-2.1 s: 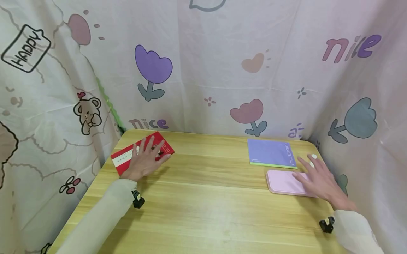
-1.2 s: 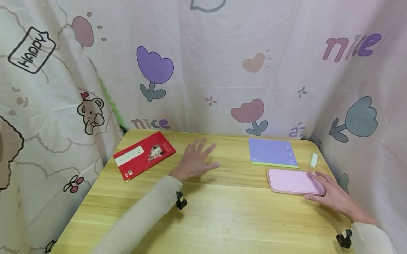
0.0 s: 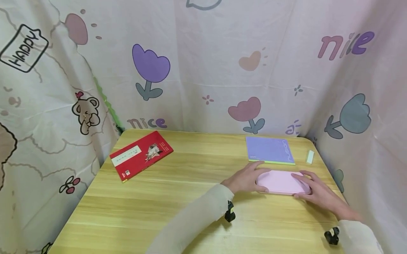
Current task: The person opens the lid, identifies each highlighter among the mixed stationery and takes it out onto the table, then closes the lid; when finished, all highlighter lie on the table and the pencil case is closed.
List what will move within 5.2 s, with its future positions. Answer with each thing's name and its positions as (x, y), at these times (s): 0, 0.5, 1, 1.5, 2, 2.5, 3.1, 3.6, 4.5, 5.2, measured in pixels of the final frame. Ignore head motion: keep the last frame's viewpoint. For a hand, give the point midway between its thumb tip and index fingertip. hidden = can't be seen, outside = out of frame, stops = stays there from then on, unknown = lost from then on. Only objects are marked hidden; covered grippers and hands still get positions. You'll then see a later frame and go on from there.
pink pencil case: (283, 182) (273, 183) (251, 181) (225, 175) (207, 171) (193, 169) (190, 170) stops
left hand: (268, 182) (257, 187) (235, 184) (208, 176) (190, 173) (175, 172) (175, 174) (176, 174) (174, 167) (167, 155)
right hand: (291, 188) (282, 189) (263, 187) (238, 179) (220, 175) (205, 173) (198, 173) (196, 173) (201, 169) (203, 167)

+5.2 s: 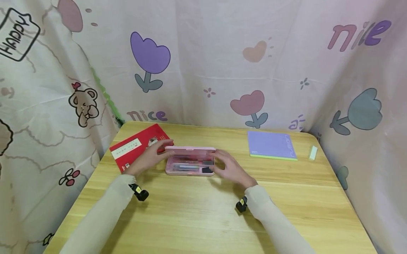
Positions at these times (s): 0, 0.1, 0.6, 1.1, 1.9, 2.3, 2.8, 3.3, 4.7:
purple highlighter: hidden hidden hidden hidden hidden hidden hidden (185, 166) (235, 160)
left hand: (168, 148) (164, 149) (167, 155) (173, 164) stops
right hand: (204, 162) (204, 160) (203, 155) (198, 157) (188, 171) (189, 172) (190, 173) (190, 174) (242, 162)

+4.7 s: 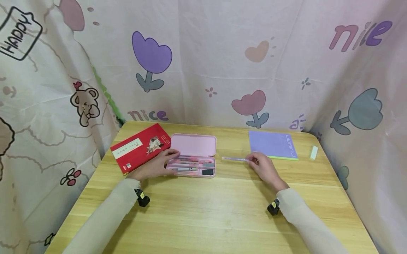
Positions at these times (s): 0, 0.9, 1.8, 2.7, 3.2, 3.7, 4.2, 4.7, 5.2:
coral pink highlighter: hidden hidden hidden hidden hidden hidden (183, 173) (204, 161) (231, 166)
right hand: (244, 162) (243, 164) (226, 159) (189, 176) (189, 175) (188, 174) (189, 174) (206, 163) (237, 169)

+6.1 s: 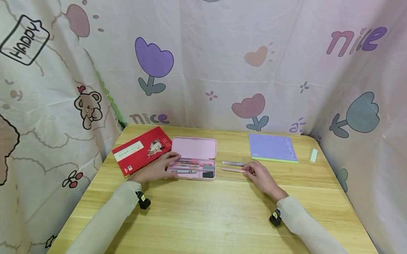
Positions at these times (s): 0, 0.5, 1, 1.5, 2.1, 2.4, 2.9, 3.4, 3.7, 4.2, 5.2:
orange highlighter: hidden hidden hidden hidden hidden hidden hidden (187, 165) (186, 165) (188, 165) (236, 175)
right hand: (240, 173) (240, 173) (238, 172) (222, 162) (192, 168) (191, 168) (190, 168) (191, 166) (190, 168) (193, 166) (245, 177)

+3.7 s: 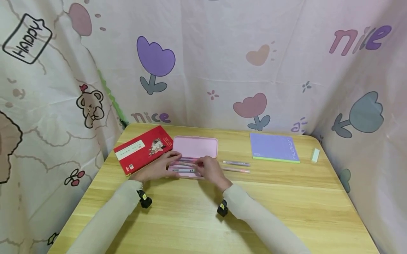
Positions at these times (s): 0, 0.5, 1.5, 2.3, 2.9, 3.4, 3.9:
orange highlighter: (188, 164) (189, 164) (237, 174) (235, 177) stops
right hand: (191, 167) (194, 165) (246, 177) (243, 181) (243, 181) (241, 174) (215, 165)

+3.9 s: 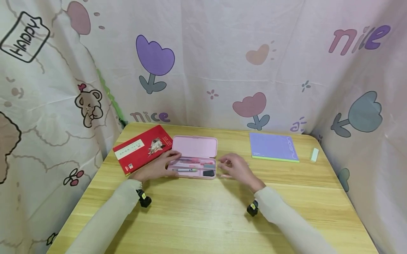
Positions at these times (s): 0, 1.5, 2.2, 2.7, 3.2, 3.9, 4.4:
pale pink highlighter: hidden (188, 165) (228, 158) (244, 174) (236, 185) stops
right hand: (214, 165) (191, 166) (234, 162) (253, 178) (244, 190) stops

